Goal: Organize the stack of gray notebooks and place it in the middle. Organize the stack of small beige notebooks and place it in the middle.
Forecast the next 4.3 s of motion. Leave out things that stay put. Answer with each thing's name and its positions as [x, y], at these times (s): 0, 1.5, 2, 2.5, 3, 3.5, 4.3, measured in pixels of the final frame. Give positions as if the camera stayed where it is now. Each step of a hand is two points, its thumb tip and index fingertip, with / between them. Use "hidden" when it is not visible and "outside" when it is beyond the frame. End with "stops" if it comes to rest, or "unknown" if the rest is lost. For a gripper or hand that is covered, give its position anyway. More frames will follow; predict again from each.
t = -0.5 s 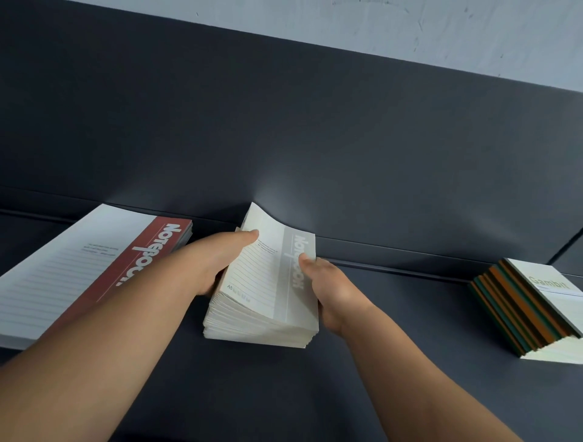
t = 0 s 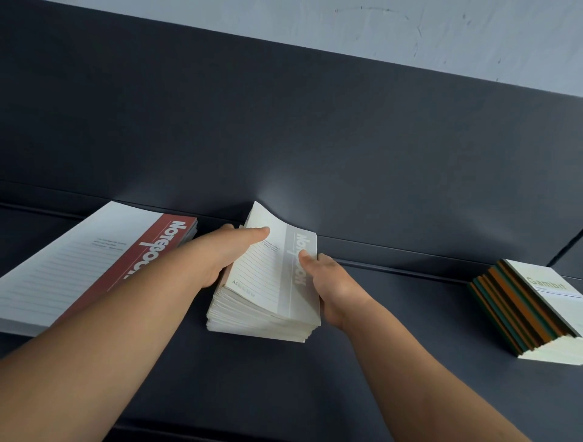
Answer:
stack of gray notebooks: [271, 273] [226, 261] stops
stack of small beige Gambit notebooks: [539, 308] [539, 308] [535, 308] [509, 304] [419, 287] [407, 284] [411, 284]
left hand: [271, 225]/[243, 229] [567, 281]/[497, 264] [569, 293]/[540, 283] [529, 299]/[518, 266] [424, 282]/[428, 253] [411, 274]/[406, 245] [403, 324]/[383, 272]
right hand: [299, 250]/[294, 261] outside [572, 302]/[551, 294] [541, 296]/[521, 285] [442, 281]/[426, 269] [426, 277]/[416, 266] [446, 326]/[440, 287]

